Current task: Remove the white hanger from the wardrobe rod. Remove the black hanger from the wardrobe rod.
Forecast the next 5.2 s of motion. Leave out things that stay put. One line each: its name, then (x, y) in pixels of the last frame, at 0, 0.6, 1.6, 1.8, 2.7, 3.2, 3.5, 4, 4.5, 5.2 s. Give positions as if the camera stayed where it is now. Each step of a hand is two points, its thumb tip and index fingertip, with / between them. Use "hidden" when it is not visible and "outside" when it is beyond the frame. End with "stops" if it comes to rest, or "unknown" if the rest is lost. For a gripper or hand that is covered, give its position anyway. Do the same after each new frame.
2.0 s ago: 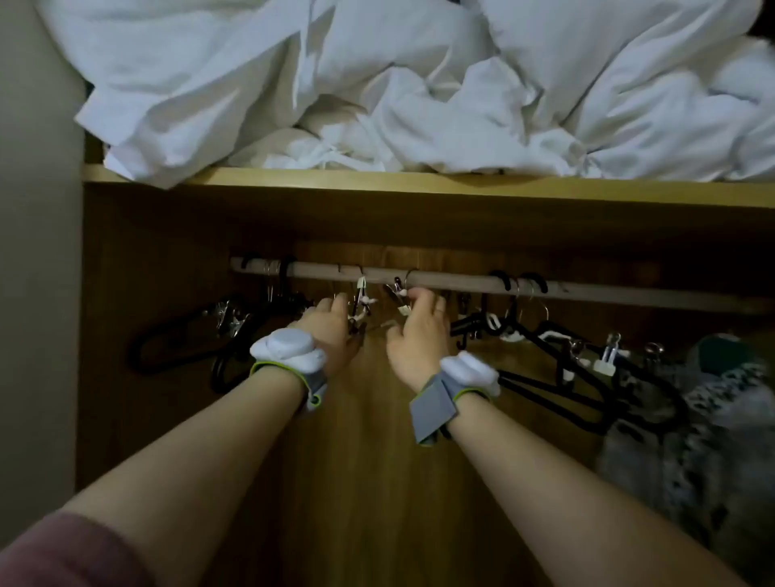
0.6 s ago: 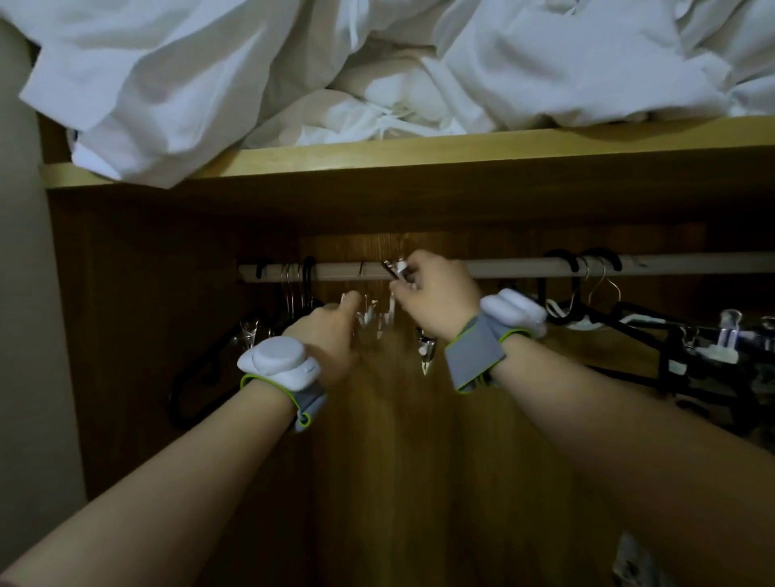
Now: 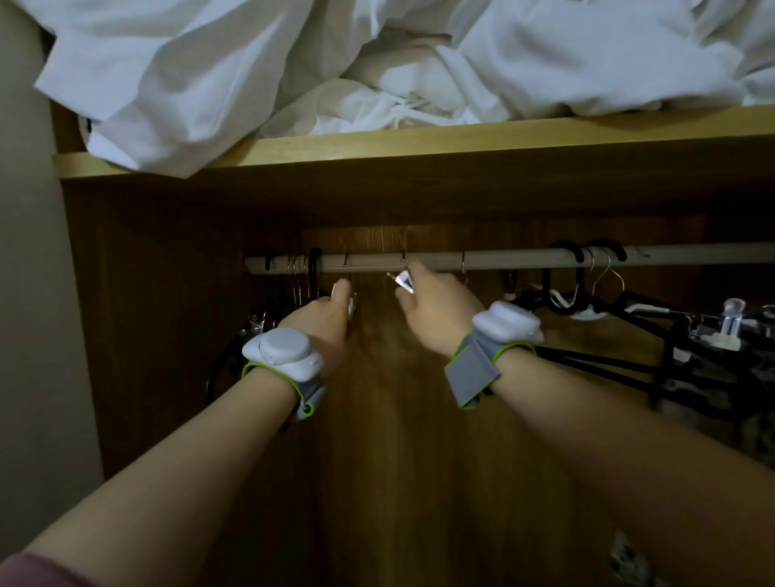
white clip hanger: (452, 310) (472, 303) (470, 312) (479, 297) (449, 364) (422, 415) (419, 413) (428, 424) (373, 430) (496, 387)
white clip hanger: (403, 286) (416, 303) (388, 292) (384, 286) (394, 306) (394, 306) (394, 306) (394, 306) (394, 306) hidden
white clip hanger: (350, 305) hidden (328, 290) (324, 296) (313, 300) (340, 303) stops
left hand: (344, 322)/(343, 291) (427, 337)/(408, 254) (381, 312)/(375, 278) (361, 311)/(360, 281) (365, 343)/(368, 296) (361, 396)/(331, 351) (288, 372)/(269, 354) (261, 361)/(275, 380) (359, 375)/(347, 368) (447, 310)/(419, 246)
right hand: (397, 281)/(405, 272) (432, 352)/(457, 306) (446, 367)/(420, 317) (456, 334)/(426, 298) (458, 390)/(428, 366) (534, 299)/(536, 295) (558, 317)/(562, 317) (564, 338)/(566, 335) (373, 400)/(362, 372) (485, 332)/(483, 367)

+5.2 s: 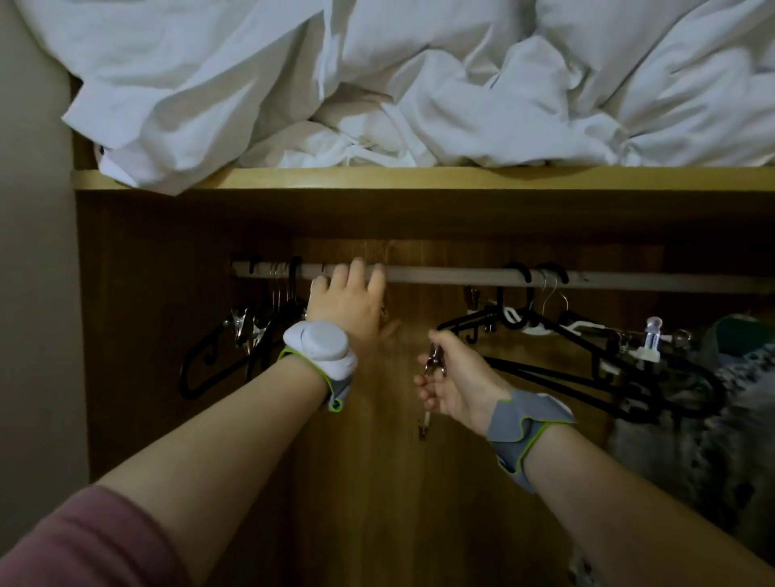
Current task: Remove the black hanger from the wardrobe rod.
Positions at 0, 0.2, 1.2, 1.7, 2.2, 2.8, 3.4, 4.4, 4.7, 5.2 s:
white clip hanger: (430, 381) (418, 348) (385, 298) (416, 310) (415, 317) stops
white clip hanger: hidden hidden (347, 293) (373, 307) (363, 303) stops
black plastic hanger: (220, 351) (220, 351) (220, 351) (220, 351) (219, 351) (243, 330) (241, 327) (263, 340) (233, 413) (204, 575)
black plastic hanger: (281, 329) (281, 329) (281, 329) (281, 329) (266, 327) (300, 329) (290, 315) (316, 328) (298, 335) (312, 351)
left hand: (396, 314)/(377, 258) (396, 318)/(380, 268) (352, 327)/(352, 286) (353, 357)/(358, 290) (203, 328)/(198, 313) (238, 357)/(246, 323) (203, 328)/(213, 313) (238, 359)/(242, 367) (206, 380)/(205, 387) (182, 496)/(176, 499)
right hand: (426, 334)/(420, 363) (419, 305)/(410, 328) (363, 292)/(360, 286) (390, 309)/(413, 292) (227, 331)/(227, 303) (314, 375)/(324, 339) (277, 330)/(270, 309) (299, 332)/(308, 313) (283, 361)/(288, 318) (286, 505)/(283, 495)

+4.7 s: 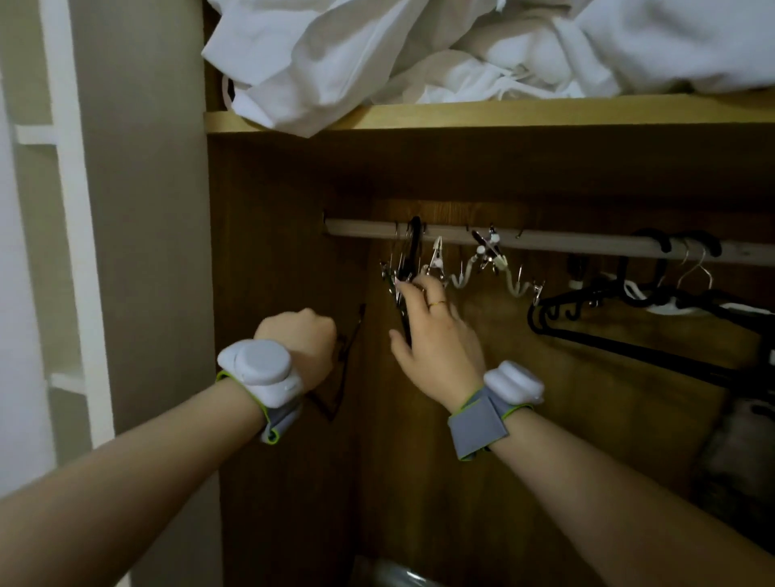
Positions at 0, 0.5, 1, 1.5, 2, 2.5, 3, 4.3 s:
black plastic hanger: (335, 369) (332, 539) (586, 412) (575, 408) (720, 401) (657, 359) (502, 384) (479, 349)
black plastic hanger: (407, 297) (426, 315) (426, 315) (426, 315) (426, 315) (426, 315) (426, 302) (434, 312)
left hand: (315, 335)/(312, 342) (320, 447)/(309, 448) (437, 367)/(425, 356) (446, 335)/(432, 335) (490, 342)/(474, 279) (426, 342)/(425, 310) (442, 302)/(407, 232) (449, 340)/(440, 291)
right hand: (393, 323)/(396, 279) (400, 466)/(392, 455) (584, 482)/(571, 488) (647, 397)/(633, 391) outside outside (565, 390)/(542, 371) (480, 343)/(466, 324)

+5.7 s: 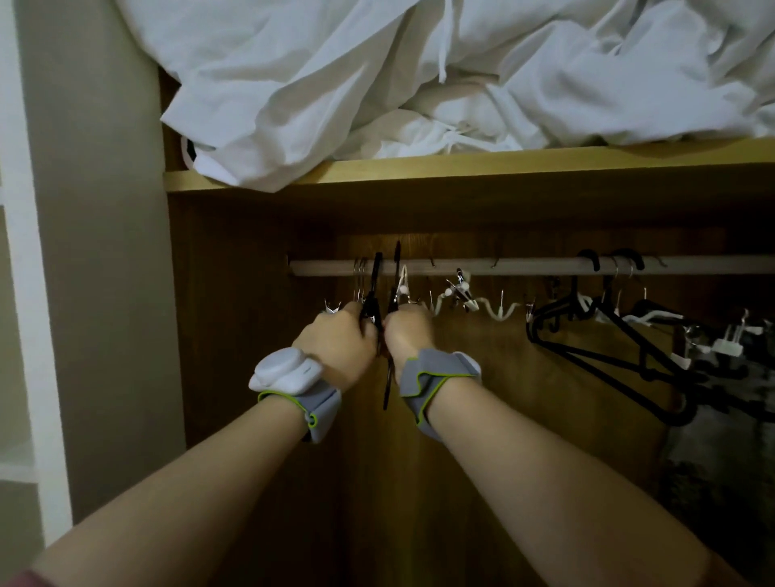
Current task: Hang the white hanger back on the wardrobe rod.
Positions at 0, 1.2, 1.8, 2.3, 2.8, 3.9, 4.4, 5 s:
white clip hanger: (500, 315) (500, 315) (500, 315) (500, 315) (500, 315) (500, 315) (518, 313) (522, 302)
white clip hanger: (451, 294) (451, 294) (451, 294) (451, 294) (451, 294) (451, 294) (470, 299) (482, 289)
white clip hanger: (412, 298) (412, 298) (412, 298) (450, 329) (469, 366) (452, 354) (420, 344) (433, 339)
black plastic hanger: (371, 315) (367, 323) (379, 322) (382, 341) (384, 329) (383, 323) (382, 316) (393, 331)
left hand: (369, 311)/(363, 302) (374, 330)/(363, 318) (423, 385)/(393, 325) (398, 376)/(382, 329) (390, 368)/(389, 320) (407, 352)/(393, 344) (381, 326)/(370, 320) (395, 323)/(381, 320)
right hand: (388, 320)/(377, 317) (383, 322)/(380, 331) (395, 329)/(387, 343) (433, 323)/(437, 329) (477, 323)/(482, 352) (471, 359)/(465, 360) (454, 316)/(449, 309) (479, 320)/(479, 318)

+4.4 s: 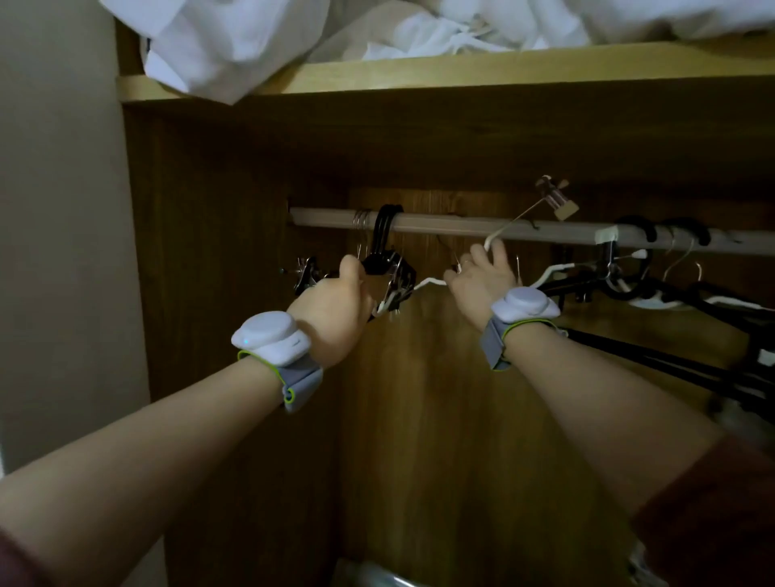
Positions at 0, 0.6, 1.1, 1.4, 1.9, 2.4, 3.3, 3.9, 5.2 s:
white clip hanger: (533, 282) (539, 270) (521, 264) (513, 273) stops
white clip hanger: (475, 260) (493, 252) (509, 263) (505, 275) (505, 275) (505, 275) (505, 275) (505, 275) (515, 266)
white clip hanger: (385, 300) (396, 293) (415, 289) (430, 317) (459, 519) (601, 547) (557, 479) (645, 451) (585, 280)
black plastic hanger: (387, 276) (397, 293) (411, 295) (378, 299) stops
black plastic hanger: (374, 272) (384, 289) (395, 289) (367, 294) stops
left hand: (368, 282)/(359, 274) (383, 279)/(371, 275) (394, 280)/(376, 277) (409, 304)/(389, 296) (423, 402)/(397, 381) (424, 331)/(412, 364) (557, 323)/(551, 334) (498, 248)/(460, 220) (515, 282)/(508, 250)
right hand: (461, 281)/(458, 273) (490, 289)/(492, 286) (483, 308)/(471, 295) (464, 352)/(444, 322) (473, 398)/(482, 371) (581, 475)/(568, 474) (713, 483)/(742, 511) (709, 309)/(706, 321) (616, 240)/(626, 236)

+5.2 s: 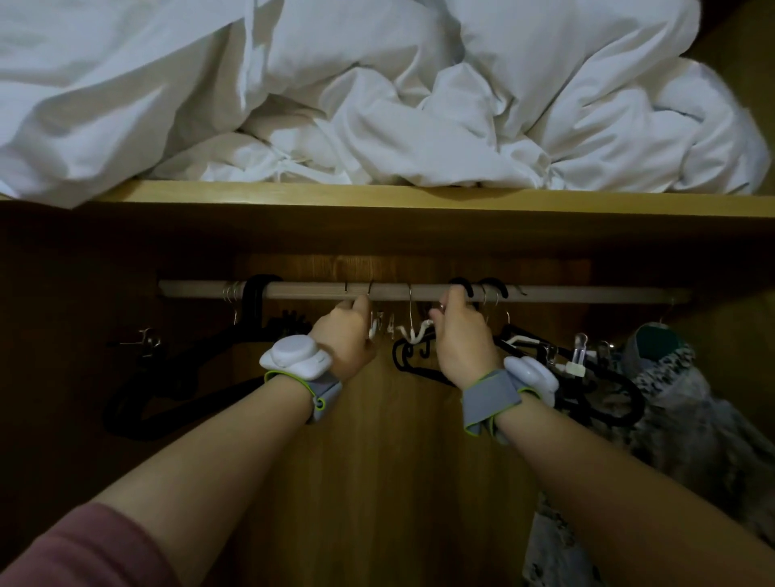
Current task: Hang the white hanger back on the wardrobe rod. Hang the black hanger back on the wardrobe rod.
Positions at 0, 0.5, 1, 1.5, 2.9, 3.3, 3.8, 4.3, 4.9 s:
white clip hanger: (377, 324) (377, 324) (377, 324) (384, 323) (341, 334) (328, 419) (324, 538) (328, 544) (343, 503)
white clip hanger: (367, 327) (348, 324) (329, 321) (343, 333) (319, 341) (293, 581) outside outside outside
left hand: (368, 340)/(362, 313) (352, 339)/(338, 272) (339, 331)/(338, 281) (334, 322)/(338, 275) (280, 358)/(299, 328) (319, 458)/(309, 409) outside/(323, 536) (319, 562)/(316, 556) (315, 532)/(328, 518)
right hand: (433, 302)/(443, 298) (348, 352)/(342, 310) (335, 317)/(321, 332) (346, 321)/(341, 344) (320, 352)/(319, 352) (324, 364)/(319, 378) (360, 454)/(346, 470) (336, 406)/(315, 431) (346, 490)/(324, 525)

